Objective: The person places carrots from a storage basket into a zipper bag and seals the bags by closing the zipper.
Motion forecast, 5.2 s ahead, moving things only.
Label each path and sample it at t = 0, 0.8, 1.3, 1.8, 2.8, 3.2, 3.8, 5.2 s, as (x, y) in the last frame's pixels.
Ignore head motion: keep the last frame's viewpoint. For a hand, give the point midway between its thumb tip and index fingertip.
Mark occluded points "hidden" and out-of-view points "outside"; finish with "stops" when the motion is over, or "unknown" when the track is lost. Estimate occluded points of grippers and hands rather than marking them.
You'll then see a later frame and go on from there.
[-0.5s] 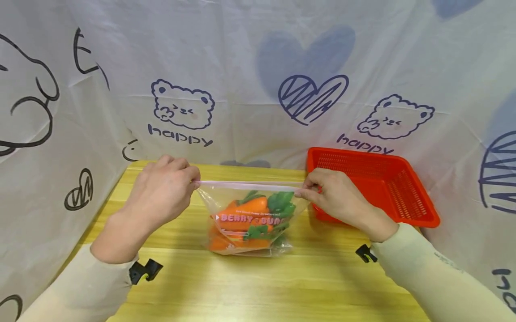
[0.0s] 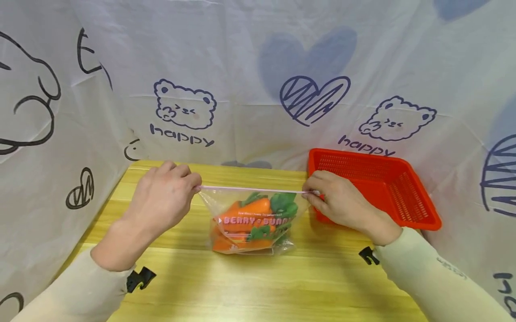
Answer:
left hand: (199, 187) (206, 197) (204, 201) (196, 196) (196, 193) (190, 190) (276, 197) (281, 198)
right hand: (300, 197) (294, 197) (290, 202) (293, 199) (299, 198) stops

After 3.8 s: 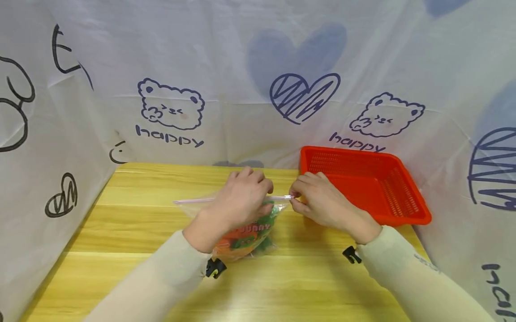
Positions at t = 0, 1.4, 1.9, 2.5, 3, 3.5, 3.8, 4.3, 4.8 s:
left hand: (268, 197) (273, 198) (273, 198) (268, 197) (257, 197) (246, 196) (240, 196) (233, 195) unknown

